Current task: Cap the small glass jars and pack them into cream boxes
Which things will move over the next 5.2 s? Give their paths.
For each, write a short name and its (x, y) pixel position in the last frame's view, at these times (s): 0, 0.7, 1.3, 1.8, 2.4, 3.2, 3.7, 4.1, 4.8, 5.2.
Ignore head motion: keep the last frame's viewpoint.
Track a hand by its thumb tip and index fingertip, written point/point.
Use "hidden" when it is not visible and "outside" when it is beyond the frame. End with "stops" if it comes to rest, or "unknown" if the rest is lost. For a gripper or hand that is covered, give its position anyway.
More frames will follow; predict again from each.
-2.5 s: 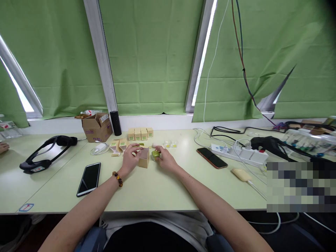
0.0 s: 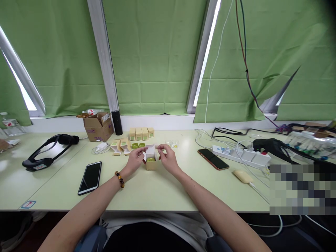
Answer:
left hand: (145, 155)/(149, 149) (145, 153)/(144, 148) (147, 156)/(146, 152) (145, 157)/(146, 154) (145, 157)/(147, 156) (143, 160)/(147, 160) (139, 155)/(145, 152) (138, 157)/(141, 159) stops
right hand: (159, 150)/(157, 150) (153, 154)/(156, 155) (151, 155)/(153, 151) (154, 155)/(153, 153) (153, 157)/(152, 157) (155, 160)/(152, 161) (155, 163)/(155, 158) (161, 159)/(161, 160) (161, 162)/(162, 162) (161, 163)/(159, 153)

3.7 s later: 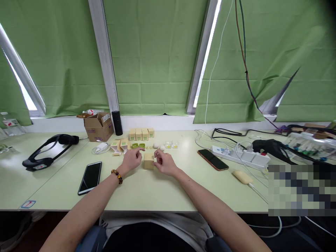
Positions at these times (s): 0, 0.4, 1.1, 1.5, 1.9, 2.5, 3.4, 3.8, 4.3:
small cream cardboard box: (149, 162) (152, 157) (152, 157) (152, 157) (152, 157) (157, 134) (154, 136) (152, 135) (151, 135)
left hand: (139, 155)/(145, 152) (138, 157)/(141, 159) (139, 157)/(142, 158) (141, 155)/(140, 158) (141, 156)/(140, 158) (142, 156)/(141, 158) stops
right hand: (155, 164)/(155, 158) (161, 160)/(161, 160) (161, 163)/(161, 162) (160, 163)/(159, 153) (155, 162)/(152, 150) (160, 137)/(159, 130) (156, 143)/(155, 141) (155, 140)/(154, 139) (154, 140)/(153, 141)

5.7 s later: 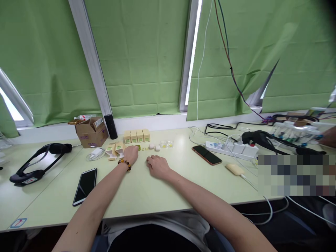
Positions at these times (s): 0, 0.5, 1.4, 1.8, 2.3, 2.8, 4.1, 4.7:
small green jar: (138, 148) (145, 153) (146, 156) (146, 155) (145, 156) (136, 153) stops
left hand: (135, 151)/(137, 153) (137, 159)/(142, 160) (142, 160)/(146, 153) (145, 158)/(146, 152) (146, 158)/(144, 152) (139, 158)/(136, 150) stops
right hand: (149, 164)/(149, 162) (149, 159)/(149, 147) (150, 152)/(147, 158) (150, 150)/(146, 157) (147, 154)/(149, 158) (156, 155)/(152, 153) (149, 148)/(146, 149) (151, 153)/(153, 152)

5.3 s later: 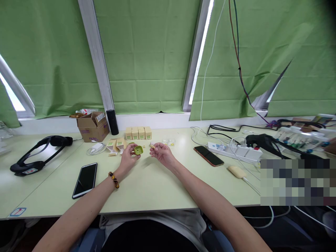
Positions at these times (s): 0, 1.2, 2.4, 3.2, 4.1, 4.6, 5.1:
small green jar: (138, 150) (143, 151) (144, 155) (144, 152) (146, 153) stops
small yellow-green stem insert: (152, 147) (148, 151) (146, 154) hidden (143, 153) stops
left hand: (141, 155)/(137, 147) (144, 157)/(143, 147) (146, 159)/(147, 151) (144, 156)/(145, 146) (142, 152)/(142, 155) stops
right hand: (154, 149)/(155, 147) (150, 152)/(145, 150) (150, 154)/(146, 154) (149, 156)/(145, 146) stops

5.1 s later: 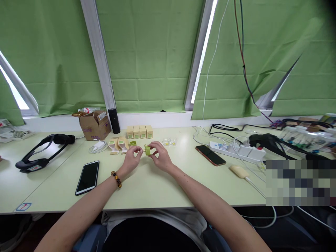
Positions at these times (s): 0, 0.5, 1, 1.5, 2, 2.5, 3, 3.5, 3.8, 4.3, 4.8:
left hand: (142, 149)/(142, 152) (140, 148)/(141, 150) (144, 154)/(145, 144) (147, 154)/(146, 146) (146, 154)/(146, 145) (145, 154)/(146, 145) (145, 154)/(145, 145) (145, 154)/(146, 144) (146, 154)/(145, 143) (146, 156)/(148, 147) (147, 156)/(147, 147)
right hand: (150, 154)/(147, 147) (151, 155)/(148, 146) (151, 155)/(147, 145) (149, 154)/(146, 149) (150, 154)/(145, 152) (149, 154)/(145, 151) (149, 154)/(144, 152) (150, 154)/(144, 151) (150, 151)/(147, 148) (150, 146)/(149, 155) (150, 148)/(150, 156)

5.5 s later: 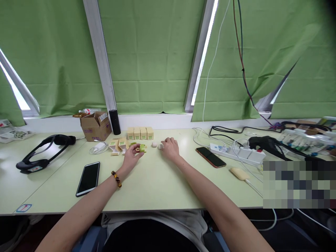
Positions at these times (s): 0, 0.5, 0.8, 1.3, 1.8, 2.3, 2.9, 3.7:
small green jar: (142, 148) (139, 146) (139, 145) (141, 147) (142, 147) (144, 149) (147, 152) (148, 153)
small white cap: (161, 146) (155, 144) (152, 146) (157, 147) (156, 149) (153, 150) stops
left hand: (144, 152)/(140, 145) (142, 150)/(138, 143) (142, 150)/(137, 143) (142, 150)/(139, 143) (144, 152)/(140, 144) (145, 154)/(143, 145) (146, 157)/(146, 147) (148, 158)/(148, 149)
right hand: (164, 148)/(162, 144) (156, 147)/(154, 141) (152, 148)/(152, 143) (161, 144)/(155, 147) (153, 152)/(155, 147) (151, 150)/(150, 150) (150, 151)/(147, 154) (150, 151)/(147, 154)

